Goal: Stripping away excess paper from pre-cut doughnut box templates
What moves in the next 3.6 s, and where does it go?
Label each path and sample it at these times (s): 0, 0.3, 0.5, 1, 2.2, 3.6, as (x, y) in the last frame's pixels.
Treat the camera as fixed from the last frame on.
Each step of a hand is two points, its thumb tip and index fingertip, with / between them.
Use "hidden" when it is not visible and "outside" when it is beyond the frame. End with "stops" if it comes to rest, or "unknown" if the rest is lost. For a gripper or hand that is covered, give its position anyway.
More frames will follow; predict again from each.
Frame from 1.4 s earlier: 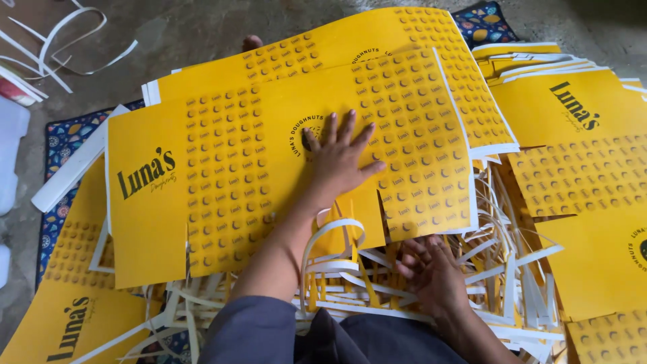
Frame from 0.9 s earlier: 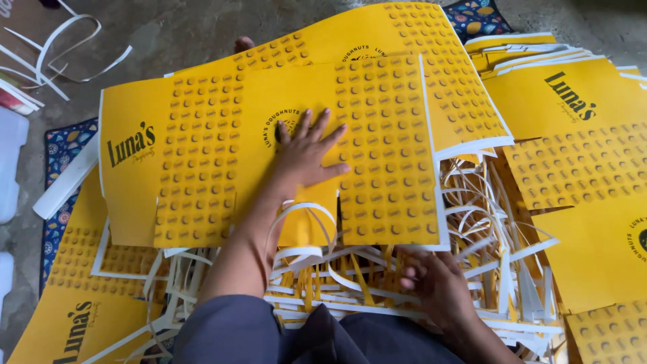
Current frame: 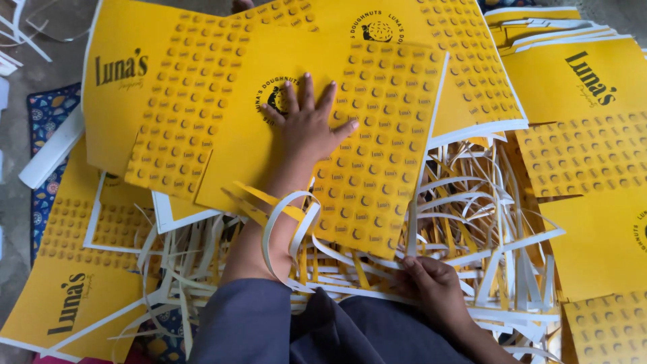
yellow Luna's doughnut box template: (260, 123) (262, 123) (265, 128) (260, 128) (265, 133) (258, 148)
long white paper edge strip: (422, 167) (412, 189) (403, 211) (390, 236) (425, 233) hidden
left hand: (358, 117)/(332, 79) (354, 133)/(334, 90) (352, 146)/(340, 100) (348, 147)/(337, 105) (340, 171)/(343, 121) (360, 237)/(338, 189)
right hand: (408, 259)/(409, 281) (421, 256)/(399, 256) (405, 238)/(387, 247) (391, 243)/(387, 262) (444, 187)/(425, 192) (408, 234)/(405, 239)

